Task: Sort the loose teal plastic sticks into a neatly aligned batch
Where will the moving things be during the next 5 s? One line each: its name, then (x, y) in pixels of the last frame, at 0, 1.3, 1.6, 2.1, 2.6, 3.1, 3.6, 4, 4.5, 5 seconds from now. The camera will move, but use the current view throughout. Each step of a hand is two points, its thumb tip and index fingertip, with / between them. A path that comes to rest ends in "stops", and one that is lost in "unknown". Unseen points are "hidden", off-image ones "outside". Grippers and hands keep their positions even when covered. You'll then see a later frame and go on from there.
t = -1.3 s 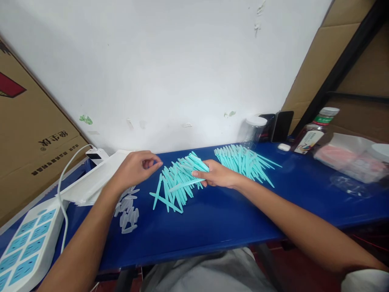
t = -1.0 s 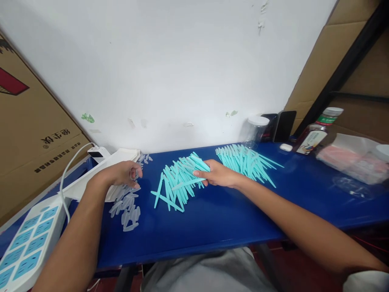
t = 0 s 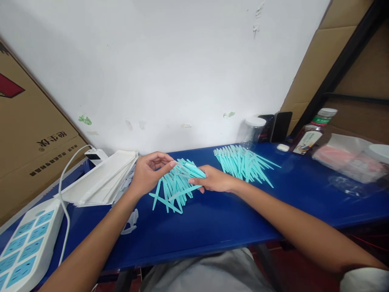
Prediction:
small clear plastic cap: (174, 163) (181, 166) (180, 165) (185, 170) (187, 170) hidden hidden hidden hidden hidden
left hand: (176, 164)/(174, 162) (178, 167)/(182, 164) (177, 166)/(180, 163) (181, 171)/(184, 168) (184, 171)/(184, 169) (182, 168)/(189, 162) (157, 187)/(153, 181) (144, 168)/(146, 162) (150, 164)/(151, 166) (158, 160)/(156, 161)

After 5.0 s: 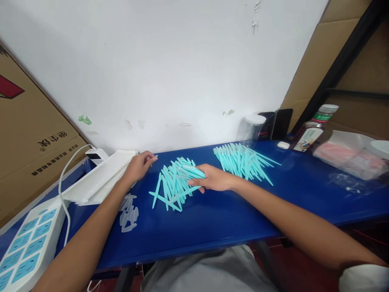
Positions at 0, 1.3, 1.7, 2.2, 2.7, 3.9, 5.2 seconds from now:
small clear plastic cap: (154, 157) (177, 164) (175, 164) (175, 164) (176, 166) (180, 168) hidden
left hand: (158, 159)/(156, 160) (175, 163)/(174, 164) (172, 162)/(171, 164) (172, 162)/(171, 164) (175, 164)/(174, 166) (179, 167)/(176, 167) (155, 176)/(153, 177)

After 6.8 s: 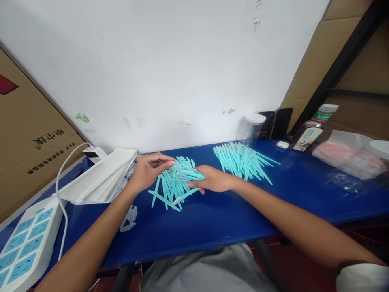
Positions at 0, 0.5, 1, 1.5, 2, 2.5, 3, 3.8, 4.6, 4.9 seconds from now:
left hand: (175, 163)/(174, 162) (175, 162)/(173, 162) (179, 169)/(177, 165) (173, 157)/(174, 160) (177, 163)/(177, 162) (176, 165)/(176, 162) (177, 165)/(176, 163) (179, 166)/(182, 167) (159, 166)/(157, 166) (149, 175)/(142, 172)
right hand: (188, 188)/(196, 188) (189, 189)/(196, 188) (188, 188)/(196, 188) (189, 188)/(193, 188) (189, 189)/(195, 188) (189, 189)/(195, 189) (189, 190)/(195, 190) (185, 190)/(194, 190) (187, 181)/(189, 173) (188, 181)/(189, 167)

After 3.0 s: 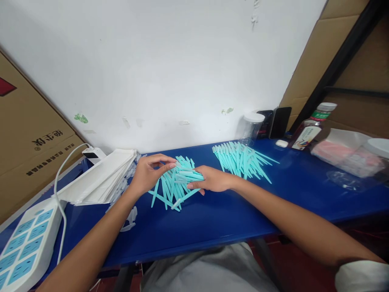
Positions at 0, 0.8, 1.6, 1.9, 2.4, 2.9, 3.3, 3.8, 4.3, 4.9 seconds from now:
bundle of teal plastic sticks: (191, 175) (190, 175) (191, 169) stops
small clear plastic cap: hidden hidden hidden hidden (150, 170) (172, 167) (171, 163) (177, 168) (178, 165) (178, 164)
left hand: (176, 164)/(176, 163) (178, 166)/(181, 166) (159, 166)/(156, 166) (149, 176)/(142, 172) (155, 172)/(147, 174) (172, 167)/(174, 165) (172, 164)/(173, 162) (176, 170)/(175, 168) (176, 166)/(174, 165) (175, 164)/(176, 173)
right hand: (188, 189)/(195, 190) (185, 190)/(194, 189) (187, 181)/(189, 173) (187, 180)/(189, 167) (189, 183)/(197, 180) stops

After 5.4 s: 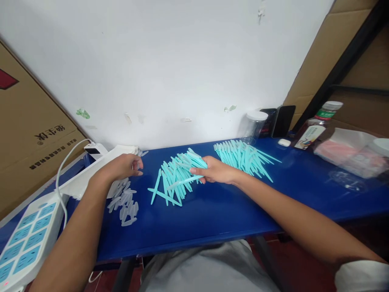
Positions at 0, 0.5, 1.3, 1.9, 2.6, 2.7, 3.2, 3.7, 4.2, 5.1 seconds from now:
bundle of teal plastic sticks: (195, 161) (194, 161) (195, 164) (194, 167) (193, 167) (193, 167) (193, 167) (193, 169) stops
small clear plastic cap: hidden (133, 187) (174, 160) (175, 157) (178, 159) stops
left hand: (143, 176)/(140, 171) (138, 190)/(135, 185) (173, 159)/(172, 158) (173, 158)/(173, 157) (174, 160)/(176, 157) (175, 161)/(176, 159) (177, 165)/(177, 160) (176, 161)/(175, 162) stops
right hand: (191, 174)/(200, 174) (191, 175)/(200, 175) (193, 176)/(195, 183) (191, 183)/(191, 183) (191, 183)/(195, 185) (191, 183)/(195, 185) (191, 182)/(195, 185) (190, 185)/(192, 187) stops

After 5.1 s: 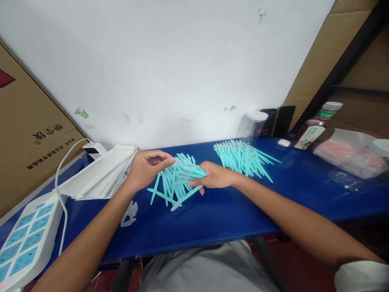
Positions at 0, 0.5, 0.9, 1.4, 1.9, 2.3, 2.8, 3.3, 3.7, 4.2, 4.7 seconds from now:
bundle of teal plastic sticks: (193, 171) (193, 171) (192, 173) (192, 172) (190, 175) (190, 174) (193, 166) (194, 163) stops
small clear plastic cap: (177, 161) (178, 162) (184, 166) (180, 163) hidden hidden hidden hidden hidden hidden hidden
small clear plastic cap: hidden hidden hidden hidden hidden hidden hidden (145, 164) (171, 159) (174, 159) (177, 160)
left hand: (175, 160)/(172, 161) (176, 161)/(174, 162) (182, 167)/(180, 168) (178, 163)/(178, 168) (179, 171)/(181, 164) (175, 164)/(176, 160) (139, 165)/(138, 162) (149, 166)/(146, 166) (171, 158)/(169, 156) (174, 160)/(174, 155) (175, 161)/(174, 157)
right hand: (190, 188)/(192, 189) (191, 189)/(192, 189) (189, 190)/(192, 192) (188, 188)/(193, 191) (188, 191)/(188, 193) (187, 190)/(190, 190) (188, 176)/(197, 178) (189, 174)/(197, 176) (191, 178)/(194, 181) (191, 175)/(194, 184) (191, 174)/(194, 183)

